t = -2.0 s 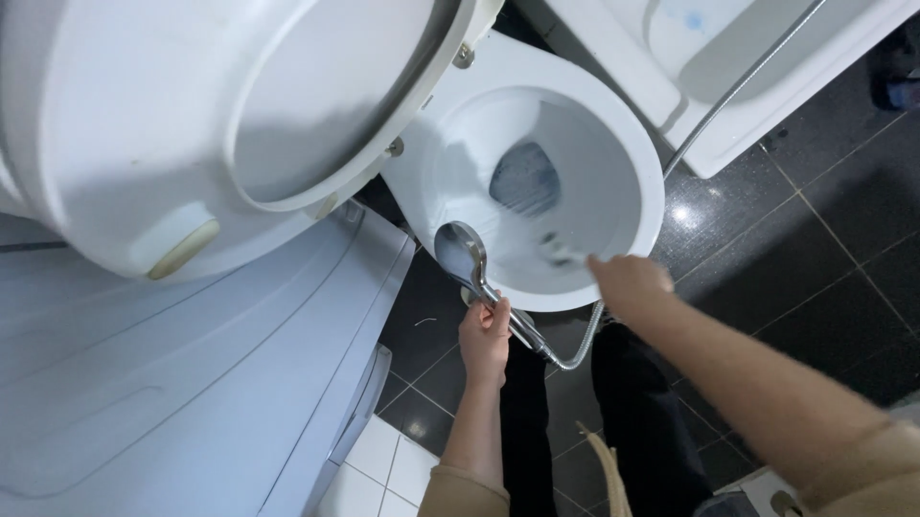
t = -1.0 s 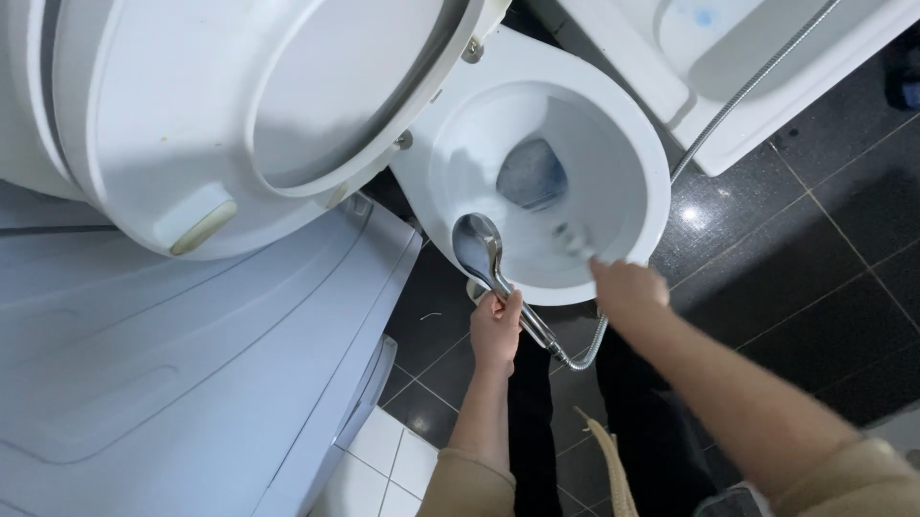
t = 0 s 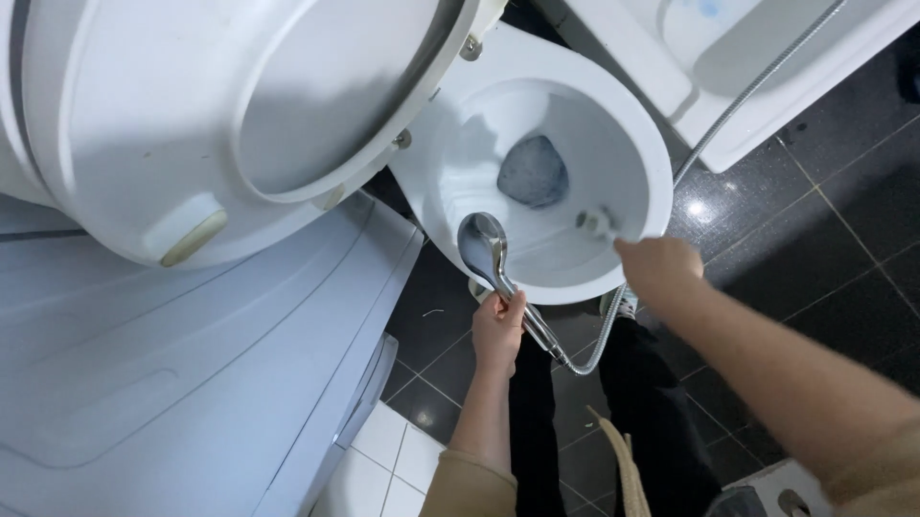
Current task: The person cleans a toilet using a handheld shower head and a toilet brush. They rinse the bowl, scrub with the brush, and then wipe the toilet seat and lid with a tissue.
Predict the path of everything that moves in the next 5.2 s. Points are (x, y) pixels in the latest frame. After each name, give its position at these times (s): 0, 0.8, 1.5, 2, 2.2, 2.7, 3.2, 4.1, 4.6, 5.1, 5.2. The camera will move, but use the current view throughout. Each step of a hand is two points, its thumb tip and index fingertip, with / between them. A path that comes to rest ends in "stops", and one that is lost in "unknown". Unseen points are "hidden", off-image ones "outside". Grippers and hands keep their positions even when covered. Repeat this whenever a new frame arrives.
chrome handheld shower head: (496, 270) (463, 260) (462, 254) (458, 259) (457, 261) (453, 261) (461, 270) (481, 275) (486, 269) stops
white toilet brush with grey grip: (611, 237) (495, 226) (503, 235) (481, 167) (474, 206) (472, 185) (649, 197) (712, 101) (691, 237) (648, 126) (682, 169)
left hand: (522, 293)/(518, 298) (497, 284)/(494, 282) (496, 280)/(491, 275) (490, 283)/(483, 276) (488, 285)/(481, 277) (484, 286)/(479, 279) (492, 296)/(489, 289) (510, 294)/(516, 313) (517, 294)/(514, 286) stops
right hand: (644, 265)/(625, 252) (511, 240)/(508, 233) (522, 252)/(519, 247) (507, 194)/(499, 184) (494, 227)/(490, 218) (485, 205)/(487, 201) (685, 252)/(658, 218) (815, 188)/(724, 116) (758, 322)/(718, 259) (713, 198)/(676, 160) (750, 248)/(721, 203)

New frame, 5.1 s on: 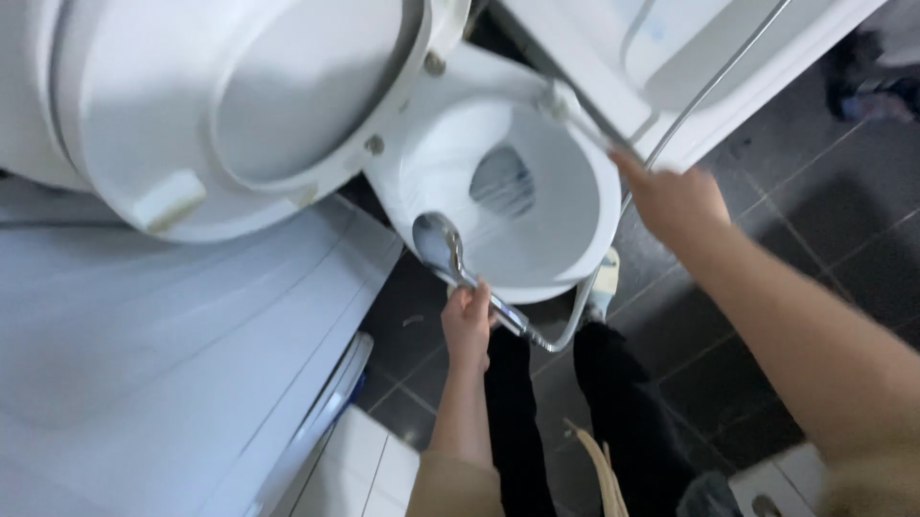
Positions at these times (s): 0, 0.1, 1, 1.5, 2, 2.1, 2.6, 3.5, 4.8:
chrome handheld shower head: (456, 264) (454, 263) (451, 271) (450, 274) (448, 276) (448, 282) (443, 284) (443, 286) (449, 299)
white toilet brush with grey grip: (591, 132) (623, 170) (475, 127) (413, 173) (418, 174) (416, 211) (412, 221) (417, 227) (564, 304)
left hand: (483, 282)/(483, 284) (484, 284)/(484, 284) (482, 289)/(477, 283) (477, 294)/(474, 289) (476, 294)/(478, 294) (475, 297)/(478, 296) (473, 299)/(474, 300) (474, 305)/(471, 300) (487, 316)/(475, 309)
right hand: (649, 195)/(618, 162) (683, 238)/(658, 199) (529, 195)/(497, 152) (467, 238)/(434, 198) (483, 224)/(442, 186) (477, 246)/(438, 223) (473, 239)/(437, 231) (477, 240)/(441, 232) (625, 351)/(585, 320)

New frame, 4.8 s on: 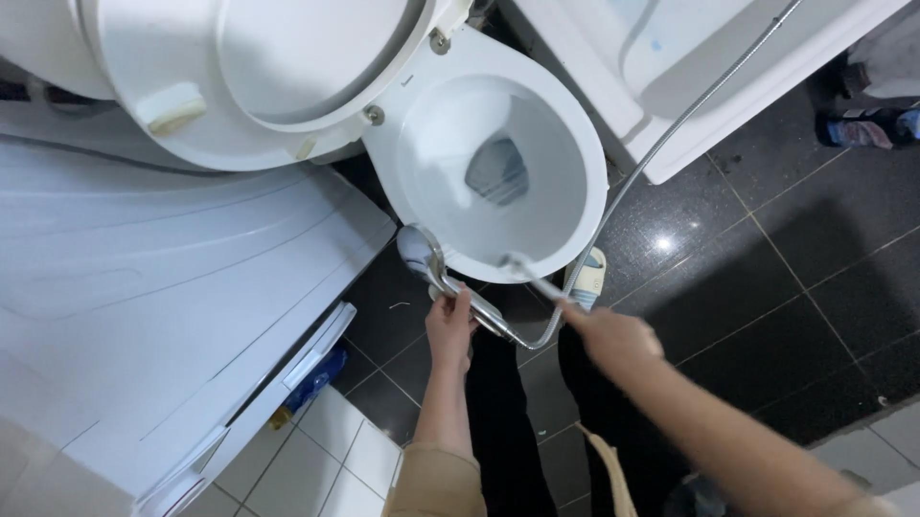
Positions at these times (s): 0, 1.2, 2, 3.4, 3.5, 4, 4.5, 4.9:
chrome handheld shower head: (434, 270) (465, 249) (386, 176) (413, 304) (429, 306) (487, 261) (450, 221) (433, 250)
white toilet brush with grey grip: (545, 287) (598, 170) (617, 226) (671, 292) (680, 298) (707, 328) (739, 314) (757, 298)
left hand: (469, 289)/(458, 284) (493, 273)/(489, 268) (431, 194)/(423, 188) (450, 305)/(443, 306) (467, 310)/(457, 310) (524, 275)/(507, 273) (488, 238)/(469, 236) (470, 268)/(453, 266)
right hand: (599, 336)/(564, 305) (657, 233)/(613, 192) (637, 291)/(637, 257) (679, 365)/(689, 326) (684, 373)/(693, 334) (700, 400)/(716, 365) (726, 389)/(742, 355) (749, 374)/(761, 339)

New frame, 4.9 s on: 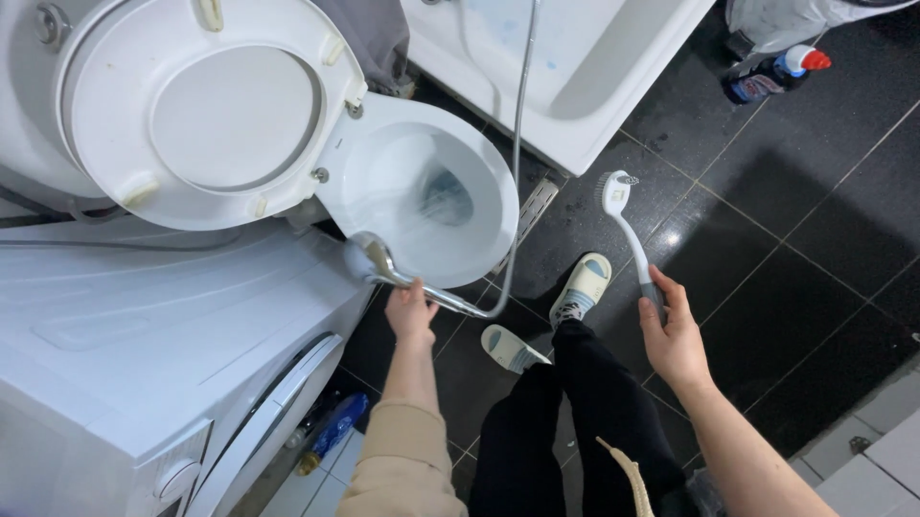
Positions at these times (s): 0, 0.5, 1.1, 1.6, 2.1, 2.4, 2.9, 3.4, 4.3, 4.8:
chrome handheld shower head: (387, 270) (374, 248) (463, 139) (547, 125) (506, 86) outside outside (517, 35) outside outside
white toilet brush with grey grip: (632, 238) (643, 214) (721, 173) (792, 156) (796, 138) (798, 112) (806, 108) (789, 103) (870, 5) outside
left hand: (419, 278)/(410, 281) (407, 256)/(399, 260) (494, 166)/(478, 165) (577, 152)/(562, 158) (535, 114)/(522, 118) (605, 24)/(589, 35) outside (549, 66)/(531, 68) outside outside
right hand: (643, 305)/(650, 273) (656, 282)/(661, 252) (736, 244)/(733, 219) (798, 230)/(797, 202) (799, 214)/(797, 187) (796, 188)/(792, 165) (801, 180)/(797, 160) (786, 175)/(781, 155) (892, 82)/(857, 73) outside/(918, 22)

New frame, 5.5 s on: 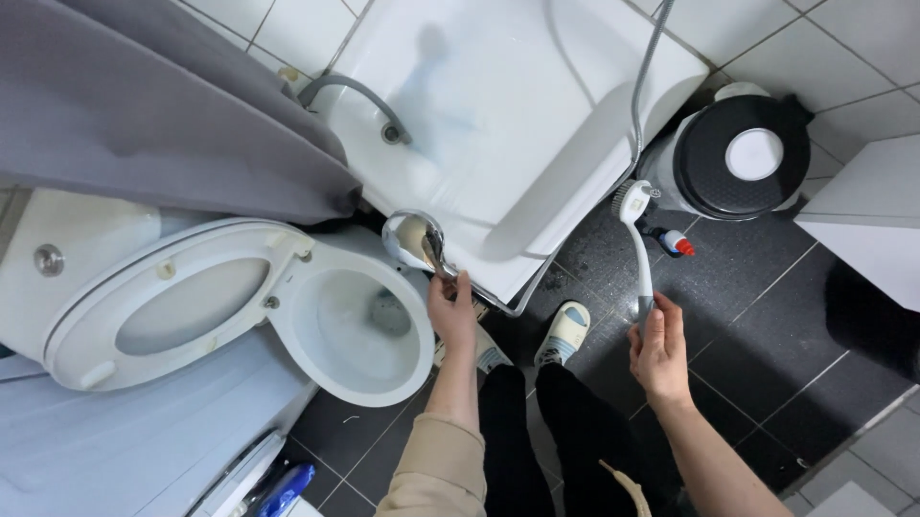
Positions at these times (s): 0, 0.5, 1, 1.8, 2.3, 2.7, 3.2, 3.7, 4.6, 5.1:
chrome handheld shower head: (433, 257) (408, 265) (407, 266) (385, 256) (436, 235) (462, 184) (418, 198) (451, 196) (440, 241) (412, 256)
white toilet brush with grey grip: (640, 248) (590, 263) (587, 270) (581, 274) (590, 268) (599, 274) (604, 275) (603, 276) (594, 273) (583, 274)
left hand: (463, 274)/(451, 270) (439, 285)/(430, 282) (432, 286)/(423, 283) (412, 273)/(403, 270) (462, 260)/(451, 254) (488, 211)/(473, 200) (447, 221)/(432, 214) (482, 223)/(465, 213) (468, 262)/(454, 254) (443, 276)/(434, 273)
right hand: (662, 312)/(649, 296) (610, 324)/(598, 308) (606, 332)/(594, 317) (599, 336)/(589, 319) (606, 332)/(597, 315) (613, 336)/(602, 319) (617, 338)/(607, 322) (615, 340)/(606, 322) (608, 334)/(599, 320) (600, 335)/(589, 320)

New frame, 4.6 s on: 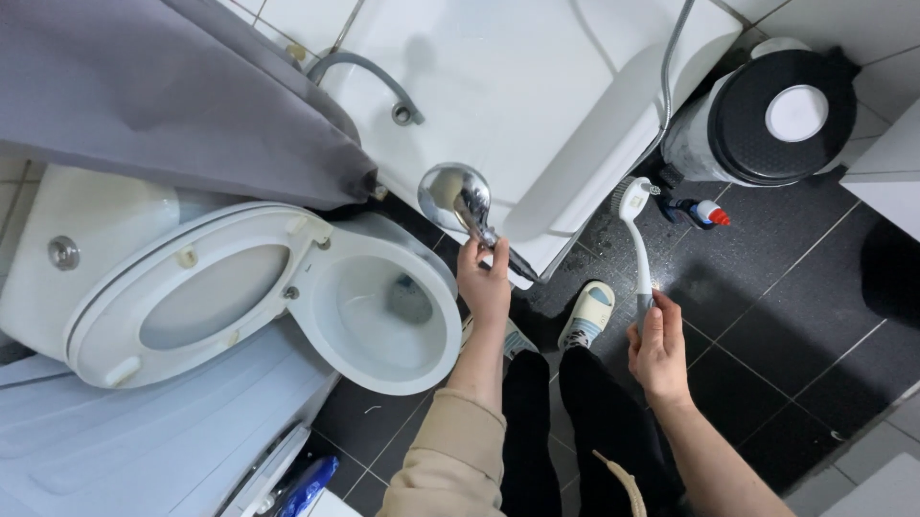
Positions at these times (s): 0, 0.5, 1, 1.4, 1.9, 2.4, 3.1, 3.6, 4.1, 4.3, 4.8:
chrome handheld shower head: (471, 220) (442, 238) (454, 249) (472, 215) (450, 169) (438, 239) (484, 234) (519, 226) (537, 212) (543, 207) (571, 211)
white toilet brush with grey grip: (640, 246) (628, 247) (625, 246) (623, 246) (637, 250) (662, 222) outside outside outside outside (804, 123)
left hand: (503, 241)/(486, 233) (476, 257)/(465, 254) (485, 266)/(474, 260) (506, 236)/(488, 227) (490, 194)/(468, 184) (471, 257)/(454, 250) (520, 254)/(513, 254) (555, 239)/(546, 246) (573, 227)/(558, 232) (581, 222)/(562, 228) (605, 229)/(589, 234)
right hand: (659, 309)/(646, 295) (651, 310)/(636, 295) (647, 310)/(634, 296) (645, 310)/(632, 294) (656, 315)/(644, 299) (651, 298)/(661, 284) outside unknown

